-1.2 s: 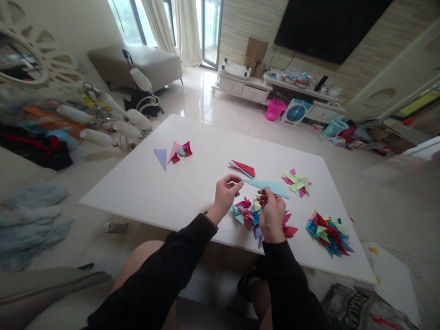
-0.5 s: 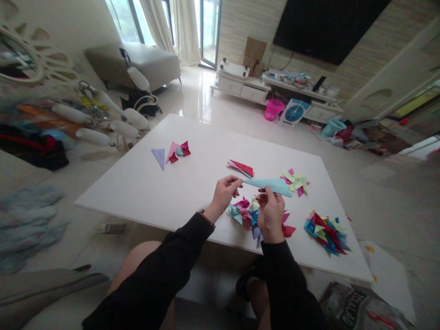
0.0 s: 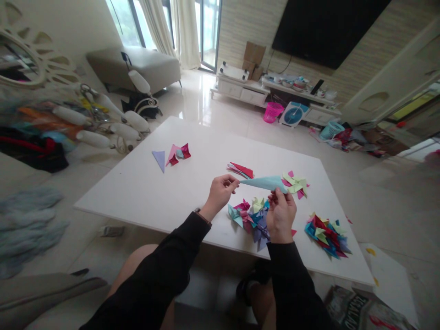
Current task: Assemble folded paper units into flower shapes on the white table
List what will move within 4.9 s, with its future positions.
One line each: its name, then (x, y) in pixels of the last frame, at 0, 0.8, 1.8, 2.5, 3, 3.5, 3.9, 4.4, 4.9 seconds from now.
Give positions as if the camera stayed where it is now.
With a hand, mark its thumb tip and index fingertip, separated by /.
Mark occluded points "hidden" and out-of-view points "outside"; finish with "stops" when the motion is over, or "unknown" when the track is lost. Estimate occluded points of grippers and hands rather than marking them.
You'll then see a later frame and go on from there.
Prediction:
light blue folded paper unit: (265, 183) (255, 168) (249, 171) stops
lavender folded paper unit: (159, 159) (159, 159) (159, 159) (147, 157) (223, 170) (222, 164) (227, 167) (233, 169) (239, 165)
left hand: (241, 181)/(239, 186) (223, 176)/(223, 173) (202, 162)/(201, 158) (183, 156)/(182, 155) (201, 164)/(203, 162) (235, 177)/(235, 180) (240, 180)/(240, 179) (247, 189)/(245, 184) (246, 186)/(244, 182)
right hand: (276, 188)/(278, 191) (261, 174)/(265, 175) (169, 179)/(167, 173) (173, 161)/(169, 157) (226, 176)/(229, 174) (237, 193)/(241, 188) (243, 190)/(246, 187) stops

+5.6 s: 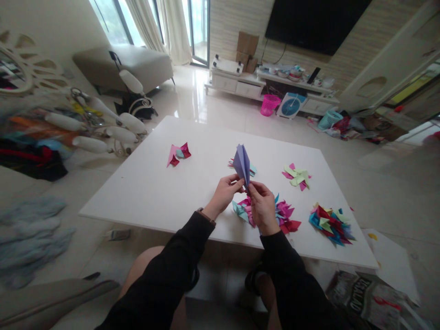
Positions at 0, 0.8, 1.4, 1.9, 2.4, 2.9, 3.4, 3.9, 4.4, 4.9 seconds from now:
lavender folded paper unit: (242, 163) (240, 164) (237, 163) (232, 165) (236, 167) (239, 164) (237, 164) (247, 171) (234, 163) (233, 163)
left hand: (248, 180)/(248, 180) (247, 183)/(245, 180) (245, 182)/(245, 180) (243, 182)/(245, 180) (243, 179)/(244, 182) (247, 188)/(248, 190) (248, 181)/(248, 181) (251, 188)/(249, 190) (240, 178)/(239, 180) (239, 177)/(238, 179)
right hand: (249, 184)/(249, 183) (250, 183)/(251, 186) (246, 185)/(250, 184) (247, 185)/(249, 184) (253, 183)/(252, 185) (255, 182)/(256, 184) (249, 186)/(253, 187) (255, 184)/(252, 187) (257, 205)/(249, 212) (277, 211)/(265, 201)

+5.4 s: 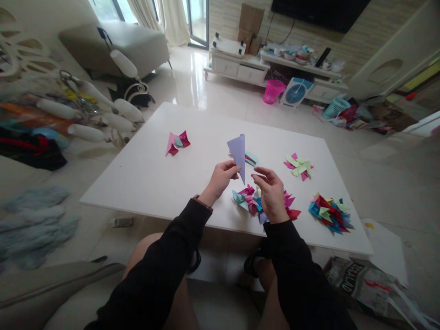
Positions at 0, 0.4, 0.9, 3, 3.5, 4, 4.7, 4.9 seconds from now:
lavender folded paper unit: (238, 152) (238, 151) (253, 166) (246, 154) stops
pink folded paper unit: (170, 140) (170, 140) (170, 140) (170, 140) (160, 142) (191, 148) (232, 155) (235, 158)
left hand: (243, 168)/(242, 169) (243, 167)/(242, 167) (249, 181)/(248, 180) (195, 146)/(193, 142) (180, 141)/(181, 141) unknown
right hand: (253, 176)/(257, 169) (244, 179)/(247, 177) (253, 174)/(256, 174) (175, 151)/(165, 153) (177, 149)/(163, 145) unknown

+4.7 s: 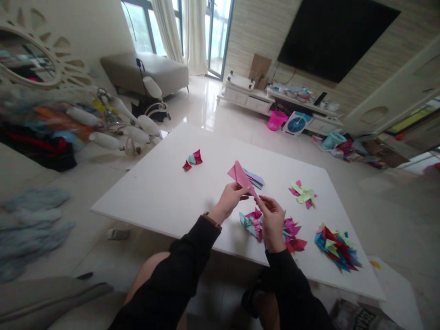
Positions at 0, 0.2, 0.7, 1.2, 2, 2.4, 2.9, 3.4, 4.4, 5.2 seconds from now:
pink folded paper unit: (241, 177) (243, 180) (251, 200) stops
left hand: (253, 187)/(251, 189) (256, 189)/(254, 191) (259, 209)/(260, 212) (261, 201)/(259, 202) (257, 201)/(257, 201) (258, 201)/(255, 203) (258, 201)/(258, 203) stops
right hand: (256, 198)/(258, 197) (258, 199)/(258, 197) (267, 197)/(266, 194) (266, 196)/(264, 196) (277, 194)/(273, 193) (270, 197)/(268, 198) stops

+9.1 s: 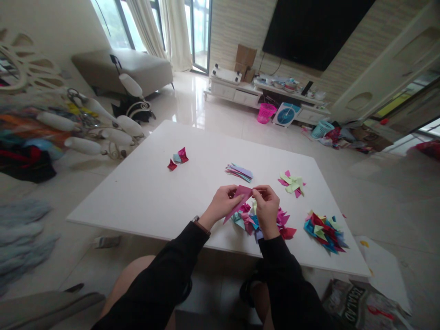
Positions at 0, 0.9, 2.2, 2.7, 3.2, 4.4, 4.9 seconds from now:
pink folded paper unit: (242, 195) (242, 195) (242, 196) (242, 196) (242, 196) (248, 187) (248, 187)
left hand: (245, 197)/(246, 196) (247, 197)/(246, 197) (246, 197)/(246, 197) (245, 197)/(245, 197) (246, 197)/(245, 197) (239, 192)/(239, 190) (240, 192)/(238, 189)
right hand: (254, 189)/(254, 190) (254, 189)/(254, 189) (253, 189)/(253, 189) (253, 190)/(253, 190) (254, 189)/(253, 190) (259, 188)/(265, 184) (258, 188)/(265, 184)

